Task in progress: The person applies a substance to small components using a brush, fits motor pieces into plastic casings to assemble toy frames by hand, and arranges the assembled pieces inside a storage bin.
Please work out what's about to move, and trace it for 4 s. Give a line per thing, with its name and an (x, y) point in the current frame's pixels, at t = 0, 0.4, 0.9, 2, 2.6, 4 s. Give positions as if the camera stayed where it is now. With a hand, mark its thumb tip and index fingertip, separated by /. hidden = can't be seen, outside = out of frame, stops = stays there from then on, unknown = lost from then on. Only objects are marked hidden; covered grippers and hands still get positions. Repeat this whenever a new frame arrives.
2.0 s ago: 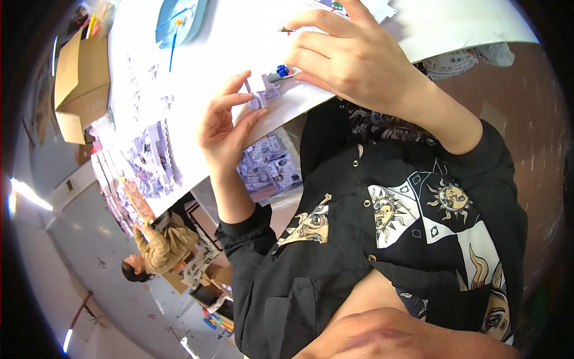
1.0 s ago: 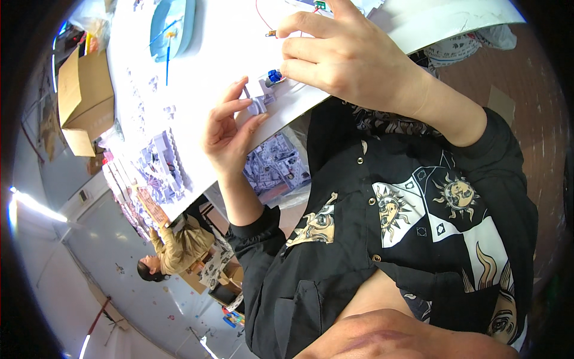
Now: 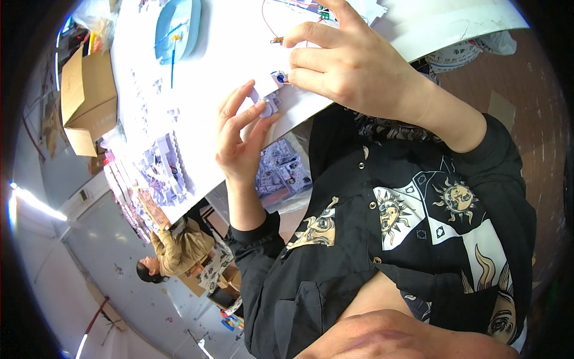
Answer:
lavender triangular toy frame with wiring: (363, 9) (363, 9) (363, 9) outside outside outside
small lavender motor casing: (268, 95) (269, 89) (258, 78) outside outside hidden
small grey motor with blue cap: (280, 78) (278, 73) hidden hidden outside hidden
left hand: (277, 115)/(263, 104) (273, 112)/(264, 95) (261, 91)/(244, 72) outside outside (314, 1)/outside
right hand: (302, 76)/(312, 74) (298, 76)/(306, 73) (277, 66)/(267, 57) outside outside outside

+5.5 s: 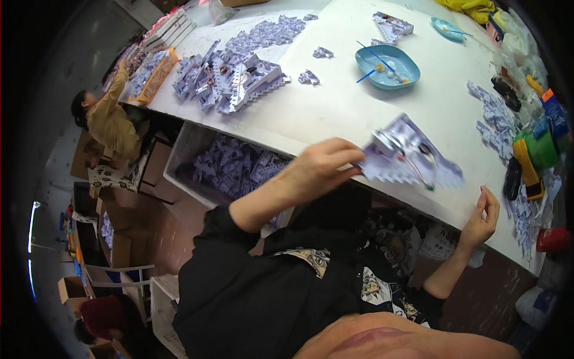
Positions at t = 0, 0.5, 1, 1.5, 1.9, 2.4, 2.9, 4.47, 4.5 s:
lavender triangular toy frame with wiring: (408, 157) (290, 107) (278, 116) (285, 110) stops
lavender triangular toy frame with wiring: (392, 26) (392, 26) (392, 26) (392, 26) (392, 26) (392, 26) (396, 28) (442, 119) (441, 122)
small lavender motor casing: (386, 144) (267, 109) (253, 118) (255, 117) stops
left hand: (354, 172)/(363, 159) (258, 139)/(259, 127) (244, 147)/(243, 135) (313, 153)/(316, 143) (353, 167)/(361, 159) (198, 110)/(201, 101) (372, 165)/(376, 147) (386, 153)/(390, 142) (386, 154)/(390, 143)
right hand: (484, 195)/(483, 188) (475, 193)/(476, 188) (469, 192)/(471, 189) (391, 226)/(340, 207) (382, 308)/(336, 230) (427, 176)/(427, 158) (406, 45)/(398, 40) (456, 143)/(458, 136) (455, 150)/(457, 143)

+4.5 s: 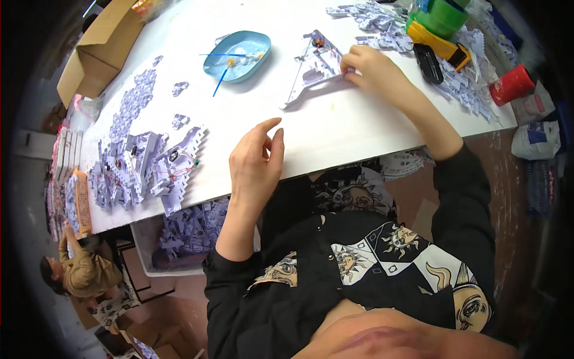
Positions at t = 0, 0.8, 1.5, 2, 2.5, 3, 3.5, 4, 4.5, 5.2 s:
lavender triangular toy frame with wiring: (316, 65) (334, 93) (350, 106) (347, 108) (349, 95) (347, 95) (353, 86) stops
small grey motor with blue cap: hidden hidden hidden hidden (332, 79) (312, 72) (280, 119) (284, 131) (289, 143) (307, 123)
small lavender motor casing: (180, 121) (180, 121) (180, 121) (180, 121) (180, 121) (180, 121) (180, 121) (180, 121) (180, 121) (184, 110)
left hand: (280, 137)/(277, 124) (317, 124)/(323, 108) (316, 112)/(322, 99) (313, 114)/(319, 102) (322, 94)/(320, 83) (319, 80)/(314, 69) (270, 117)/(278, 111) (275, 130)/(282, 122) (287, 139)/(286, 126) (182, 118)/(182, 100)
right hand: (348, 78)/(345, 70) (354, 113)/(347, 105) (342, 93)/(344, 90) (336, 91)/(337, 87) (342, 72)/(343, 69) (344, 69)/(339, 60) (293, 122)/(289, 105) (296, 130)/(284, 118) (302, 143)/(290, 134) (320, 128)/(314, 120)

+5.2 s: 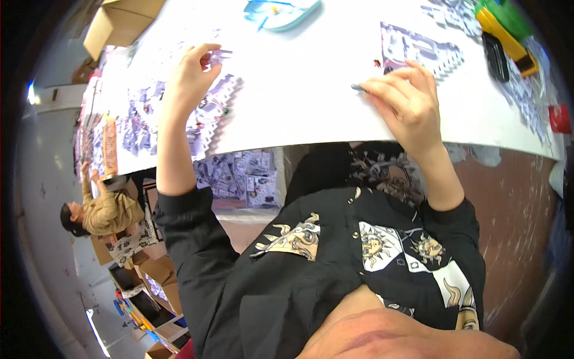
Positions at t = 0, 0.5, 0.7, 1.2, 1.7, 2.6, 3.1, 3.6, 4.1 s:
small grey motor with blue cap: (358, 87) (346, 100) stops
small lavender motor casing: (218, 57) (337, 105) stops
blue-handled brush: (265, 21) (265, 21) (265, 21) (263, 17) (259, 5) (323, 97) (332, 112) (340, 118) (330, 106)
left hand: (216, 65)/(217, 46) (341, 116)/(334, 94) (339, 115)/(333, 91) (264, 27)/(253, 16) outside (288, 89)/(296, 93) (314, 115)/(316, 112) (324, 134)/(331, 125) (310, 109)/(316, 108)
right hand: (373, 96)/(367, 86) (361, 107)/(352, 95) (363, 105)/(358, 96) (355, 114)/(355, 101) (351, 115)/(351, 102) (354, 108)/(355, 99) (362, 106)/(362, 101) (364, 105)/(362, 102) (356, 109)/(357, 101)

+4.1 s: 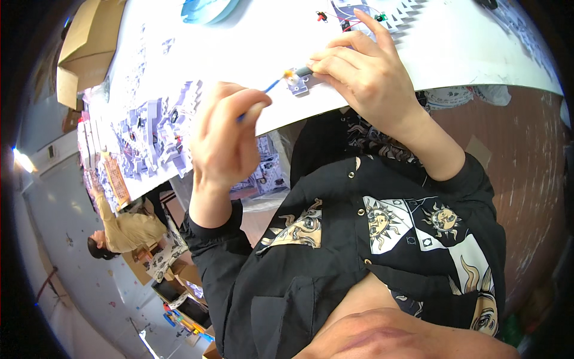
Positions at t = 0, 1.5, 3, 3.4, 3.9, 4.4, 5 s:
small lavender motor casing: (297, 83) (297, 83) (287, 87) (282, 86) (285, 81) (293, 78) (287, 51)
small lavender casing cover: hidden outside (282, 76) (281, 76) (289, 66) (296, 65) (286, 46)
blue-handled brush: (267, 91) (202, 24) stops
left hand: (259, 97)/(263, 94) (239, 98)/(226, 80) (287, 103)/(274, 74) (286, 104)/(275, 73) (285, 97)/(287, 64) (291, 91)/(295, 59) (289, 62)/(285, 42)
right hand: (321, 77)/(321, 68) outside (331, 75)/(330, 59) (328, 72)/(330, 58) (337, 72)/(343, 67) (330, 64)/(329, 53) (309, 45)/(305, 34)

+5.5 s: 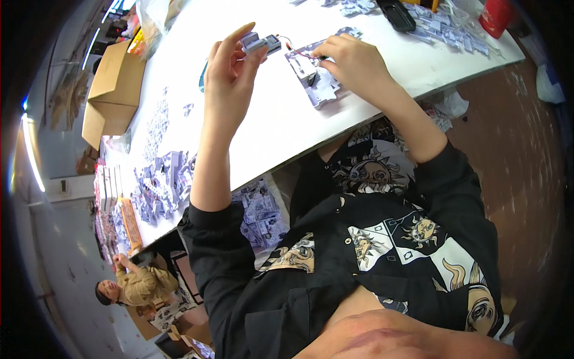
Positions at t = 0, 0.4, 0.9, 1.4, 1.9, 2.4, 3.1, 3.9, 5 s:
lavender triangular toy frame with wiring: (186, 175) (186, 175) (186, 175) (186, 175) (195, 171) (204, 171) (213, 167) (222, 177) (227, 167)
lavender triangular toy frame with wiring: (316, 70) (325, 73) (319, 75) (329, 64) (242, 150) (209, 148) (209, 149) (221, 157) (218, 161)
small lavender motor casing: (257, 45) (300, 67) (309, 65) (320, 72) (211, 156) hidden hidden hidden hidden
left hand: (262, 53)/(254, 28) (311, 74)/(300, 57) (311, 75)/(311, 61) (323, 109)/(313, 98) (196, 195)/(196, 180) (199, 199)/(195, 197) (207, 188)/(207, 181) (232, 188)/(209, 188) (231, 186)/(208, 181)
right hand: (322, 60)/(314, 48) (324, 45)/(318, 38) (330, 53)/(315, 43) (374, 55)/(364, 36) (241, 132)/(238, 122) (211, 156)/(216, 125) (224, 171)/(222, 136) (241, 190)/(231, 150) (259, 168)/(248, 156)

